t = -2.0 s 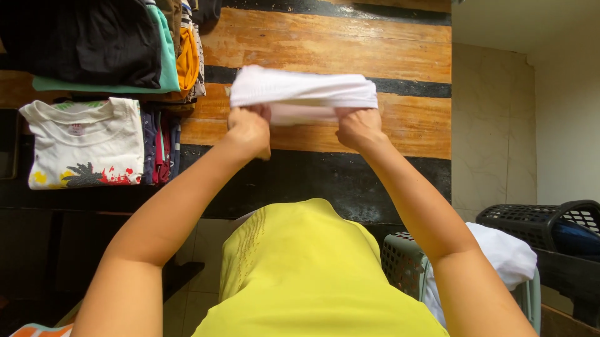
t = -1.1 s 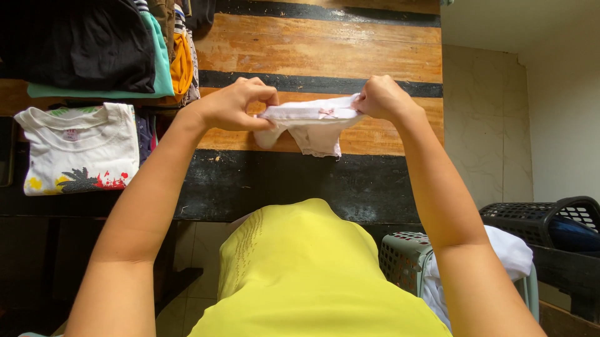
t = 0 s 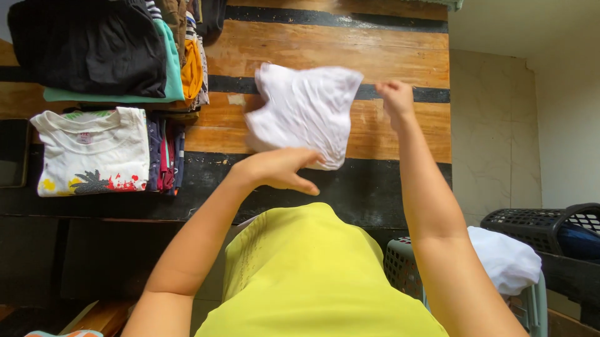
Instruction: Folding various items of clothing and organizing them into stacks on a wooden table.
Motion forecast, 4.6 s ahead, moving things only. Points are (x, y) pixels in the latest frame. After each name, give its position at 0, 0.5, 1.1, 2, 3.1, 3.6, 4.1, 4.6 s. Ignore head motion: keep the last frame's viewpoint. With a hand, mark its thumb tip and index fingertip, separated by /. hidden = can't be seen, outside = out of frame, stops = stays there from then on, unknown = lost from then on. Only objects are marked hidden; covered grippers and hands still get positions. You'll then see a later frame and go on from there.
pale pink underwear shorts: (305, 114) (311, 120) (308, 120) (310, 131) (304, 131) (301, 132) (300, 130) (305, 91)
left hand: (311, 190)/(316, 160) (285, 159)/(265, 142) (261, 142)/(259, 147) (303, 141)/(301, 127) (268, 123)/(263, 126) (272, 130)/(263, 133) (261, 125)/(256, 128) (254, 89)/(260, 82)
right hand: (379, 83)/(376, 82) (344, 133)/(353, 144) (348, 138)/(342, 143) (345, 176)/(356, 177) (346, 130)/(340, 127) (329, 134)/(338, 138) (337, 126)/(342, 127) (364, 87)/(368, 77)

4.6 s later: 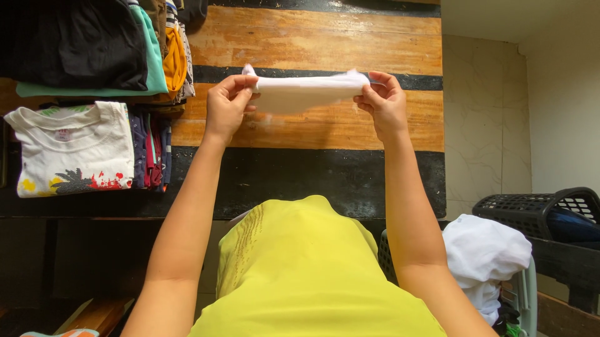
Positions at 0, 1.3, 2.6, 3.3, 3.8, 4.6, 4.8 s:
pale pink underwear shorts: (305, 92) (304, 127) (304, 130) (305, 130) (311, 128) (297, 136) (291, 150)
left hand: (251, 91)/(258, 84) (267, 134)/(268, 105) (269, 125)/(271, 98) (272, 134)/(272, 97) (315, 138)/(307, 112) (279, 131)/(259, 93) (268, 132)/(239, 110)
right hand: (364, 86)/(369, 76) (347, 117)/(346, 121) (350, 131)/(345, 119) (342, 128)/(353, 112) (320, 130)/(332, 107) (304, 165)/(331, 138) (303, 178)/(324, 177)

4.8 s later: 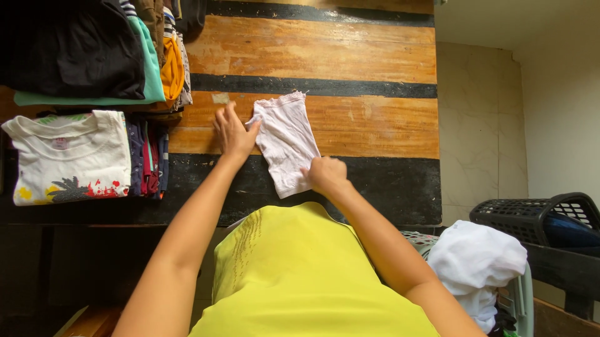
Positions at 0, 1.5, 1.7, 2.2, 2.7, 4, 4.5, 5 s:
pale pink underwear shorts: (286, 142) (303, 134) (308, 135) (306, 129) (310, 118) (311, 102) (302, 107) (305, 88)
left hand: (263, 124)/(234, 102) (281, 151)/(272, 137) (286, 139)/(280, 128) (284, 118)/(280, 119) (302, 127)/(307, 102) (300, 113)/(280, 95) (298, 109)/(290, 105) (288, 90)/(293, 84)
right hand: (299, 170)/(319, 169) (325, 136)/(332, 141) (325, 130)/(335, 121) (327, 130)/(341, 113) (302, 125)/(313, 101) (327, 119)/(330, 115) (315, 119)/(307, 112) (324, 107)/(317, 80)

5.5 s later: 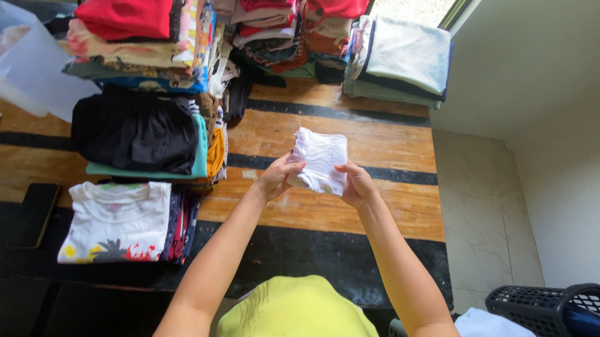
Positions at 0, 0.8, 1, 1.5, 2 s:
pale pink underwear shorts: (320, 161) (346, 27) outside (346, 2) outside
left hand: (303, 162)/(309, 151) (334, 33)/(336, 21) outside (336, 1)/outside (380, 52)/(374, 16)
right hand: (337, 166)/(328, 152) (362, 51)/(370, 25) outside (361, 15)/(366, 6) (385, 41)/(391, 30)

